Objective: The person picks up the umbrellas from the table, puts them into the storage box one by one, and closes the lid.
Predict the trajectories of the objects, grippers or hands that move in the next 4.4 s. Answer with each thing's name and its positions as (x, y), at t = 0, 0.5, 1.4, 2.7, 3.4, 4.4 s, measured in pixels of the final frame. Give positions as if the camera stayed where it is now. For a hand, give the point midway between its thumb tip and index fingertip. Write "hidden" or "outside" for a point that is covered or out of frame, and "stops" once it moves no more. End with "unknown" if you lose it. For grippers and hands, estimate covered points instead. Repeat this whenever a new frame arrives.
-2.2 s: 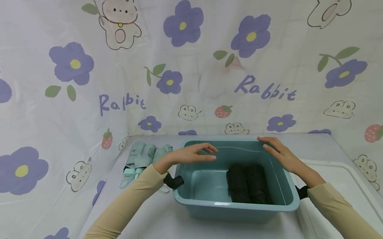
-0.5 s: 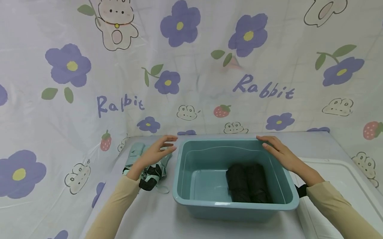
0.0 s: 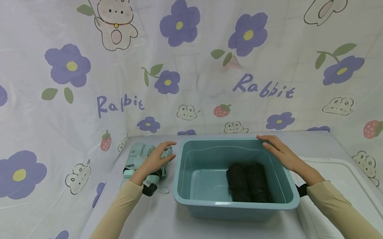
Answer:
light blue folded umbrella with loose canopy: (162, 162) (162, 162) (162, 161) (164, 160) (161, 158) (165, 155)
left hand: (180, 146) (175, 153) (174, 155) (176, 153) (173, 148) (174, 143)

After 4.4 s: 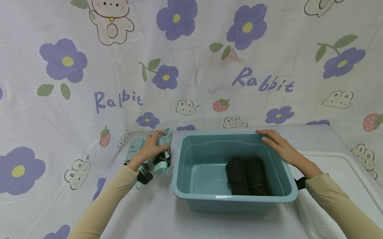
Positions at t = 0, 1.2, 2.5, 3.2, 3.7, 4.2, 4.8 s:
light blue folded umbrella with loose canopy: (163, 151) (170, 141) (200, 145) (211, 154) (216, 162) (220, 167) (223, 171)
left hand: (173, 138) (177, 128) (206, 129) (218, 140) (223, 146) (226, 152) (230, 159)

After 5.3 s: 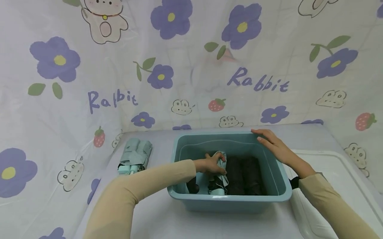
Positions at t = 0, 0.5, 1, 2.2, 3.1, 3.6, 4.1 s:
left hand: (225, 162) (225, 163) (226, 162) (220, 152) (197, 135) (180, 130) (164, 134)

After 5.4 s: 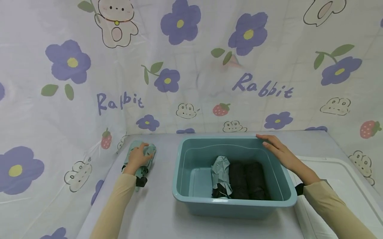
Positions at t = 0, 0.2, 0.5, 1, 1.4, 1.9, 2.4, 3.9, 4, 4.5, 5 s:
light blue folded umbrella with loose canopy: (147, 159) (147, 158) (147, 158) (149, 158) (151, 158) (152, 158) (154, 156) (161, 148) (162, 147) (168, 145) (178, 146)
left hand: (157, 147) (157, 148) (158, 147) (161, 148) (164, 148) (163, 148) (164, 144) (173, 135) (174, 134) (180, 132) (190, 133)

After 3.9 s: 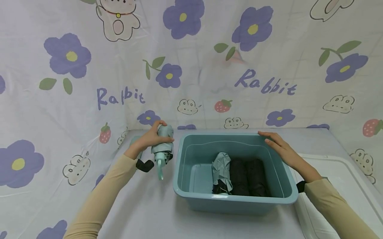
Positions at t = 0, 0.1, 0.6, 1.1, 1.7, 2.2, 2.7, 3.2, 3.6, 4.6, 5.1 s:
light blue folded umbrella with loose canopy: (163, 144) (164, 144) (170, 142) (180, 143) (188, 144) (199, 151) (203, 157) (208, 163) (208, 170) (208, 175) (207, 176)
left hand: (174, 131) (175, 131) (181, 128) (191, 129) (199, 130) (210, 137) (213, 144) (217, 150) (218, 157) (217, 161) (215, 163)

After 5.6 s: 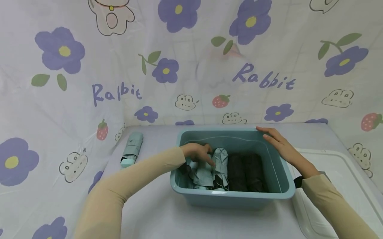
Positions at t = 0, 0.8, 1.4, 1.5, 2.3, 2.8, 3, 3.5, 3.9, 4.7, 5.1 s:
left hand: (215, 154) (216, 148) (211, 137) (209, 135) (177, 131) (165, 138) (161, 140) (151, 142) (148, 142) (148, 144) (147, 145)

